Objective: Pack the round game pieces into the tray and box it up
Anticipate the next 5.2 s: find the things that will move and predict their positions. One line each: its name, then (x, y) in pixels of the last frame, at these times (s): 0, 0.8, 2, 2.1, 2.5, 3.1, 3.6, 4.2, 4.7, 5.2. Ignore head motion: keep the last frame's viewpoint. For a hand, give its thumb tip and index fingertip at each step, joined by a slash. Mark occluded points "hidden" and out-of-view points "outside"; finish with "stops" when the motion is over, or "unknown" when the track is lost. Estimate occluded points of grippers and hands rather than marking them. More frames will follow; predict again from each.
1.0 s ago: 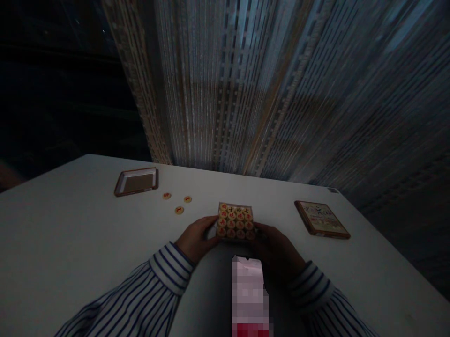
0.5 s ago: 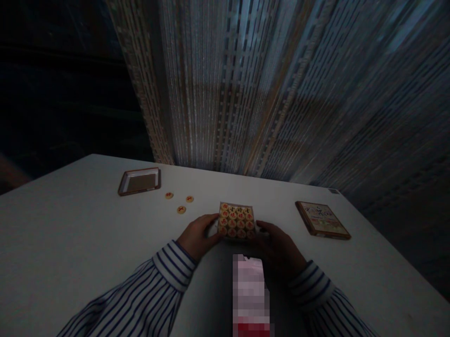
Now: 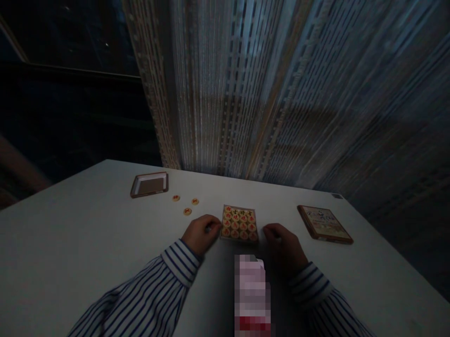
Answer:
round wooden game piece: (187, 212) hidden (187, 212) (187, 212) (189, 210) (195, 204) (200, 206) (210, 210) (214, 209) (214, 208)
left hand: (218, 225)/(220, 227) (200, 209)/(200, 213) (189, 214)/(186, 212) (189, 214)/(187, 213) (191, 212)/(188, 210) (197, 206)/(194, 201) (202, 210)/(201, 203) (213, 215)/(210, 206) (213, 211)/(214, 206) (213, 211)/(213, 207)
right hand: (266, 230)/(263, 232) (254, 211)/(253, 214) (228, 197)/(224, 194) (227, 197)/(225, 194) (227, 198)/(224, 194) (227, 199)/(224, 195) (225, 201)/(222, 196) (214, 209)/(210, 209) (218, 206)/(212, 209) (216, 212)/(211, 207)

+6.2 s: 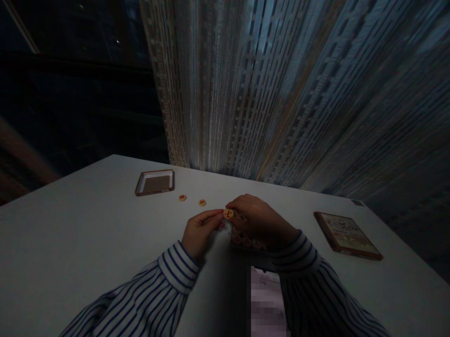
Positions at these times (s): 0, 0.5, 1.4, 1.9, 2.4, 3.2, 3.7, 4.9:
round wooden game piece: (228, 213) (237, 209) (248, 204) (250, 204) (250, 206) (249, 210) (249, 213) (248, 214)
left hand: (224, 216)/(224, 212) (228, 222)/(227, 216) (233, 238)/(232, 220) (232, 240)/(235, 222) stops
right hand: (230, 219)/(225, 210) (239, 213)/(233, 205) (249, 208)/(245, 199) (252, 209)/(248, 202) (250, 209)/(248, 204) (248, 213)/(245, 208) (249, 215)/(245, 211) (250, 216)/(245, 215)

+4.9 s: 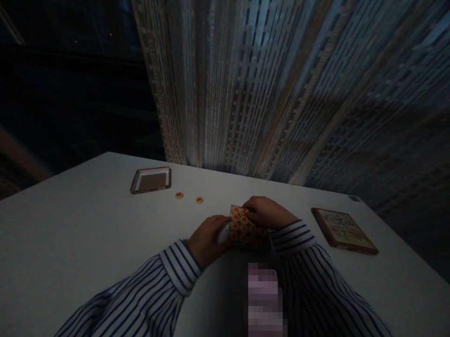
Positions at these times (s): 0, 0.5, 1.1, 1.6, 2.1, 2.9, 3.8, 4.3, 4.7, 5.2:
left hand: (231, 239)/(233, 220) (231, 238)/(233, 220) (230, 239)/(233, 221) (231, 239)/(234, 220) (230, 240)/(234, 221) (229, 245)/(233, 221) (229, 243)/(233, 220) (230, 243)/(233, 219) (230, 242)/(232, 219) (224, 228)/(226, 222)
right hand: (247, 213)/(243, 212) (248, 213)/(243, 212) (249, 213)/(247, 213) (249, 213)/(244, 210) (249, 214)/(245, 211) (251, 203)/(249, 198) (271, 253)/(264, 228) (269, 250)/(262, 229) (267, 251)/(261, 229) (276, 238)/(271, 231)

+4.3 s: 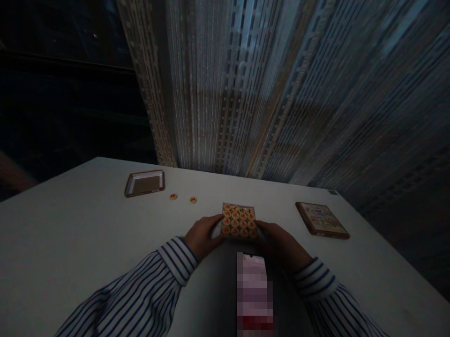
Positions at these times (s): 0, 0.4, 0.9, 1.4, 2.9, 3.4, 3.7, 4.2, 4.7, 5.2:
round wooden game piece: (193, 200) (193, 200) (193, 200) (193, 200) (193, 200) (193, 200) (196, 198) (200, 200) (209, 204) (212, 204)
left hand: (222, 237)/(225, 216) (222, 236)/(224, 215) (217, 224)/(218, 218) (208, 215)/(208, 217) (194, 202)/(194, 195) (194, 201)/(194, 194) (198, 199)/(198, 190) (204, 202)/(203, 196) (215, 210)/(212, 200) (215, 208)/(214, 200)
right hand: (257, 240)/(252, 222) (256, 241)/(250, 223) (263, 229)/(259, 224) (263, 220)/(257, 219) (226, 201)/(224, 195) (227, 202)/(224, 196) (227, 202)/(224, 196) (227, 202)/(223, 195) (226, 204)/(222, 197) (223, 208)/(216, 201)

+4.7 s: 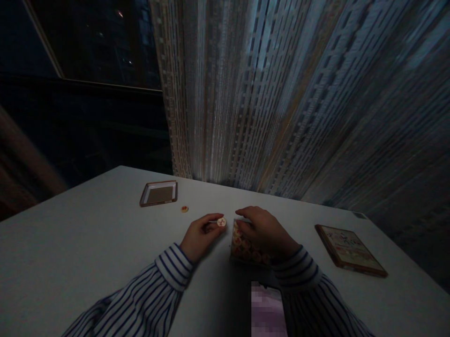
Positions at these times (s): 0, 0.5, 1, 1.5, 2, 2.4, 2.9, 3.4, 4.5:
round wooden game piece: (221, 222) (225, 222) (228, 225) (230, 226) (231, 227) (242, 224) (256, 220) (264, 221) (264, 227)
left hand: (228, 229)/(225, 217) (228, 228)/(226, 217) (230, 233)/(226, 223) (230, 233)/(229, 222) (231, 234)/(230, 224) (229, 231)/(227, 224) (233, 247)/(235, 234) (233, 258)/(239, 235) (233, 258)/(238, 236)
right hand: (239, 223)/(234, 214) (235, 227)/(229, 219) (230, 232)/(227, 225) (232, 233)/(227, 224) (232, 234)/(229, 226) (244, 230)/(240, 219) (259, 225)/(255, 216) (267, 224)/(264, 220) (266, 229)/(263, 226)

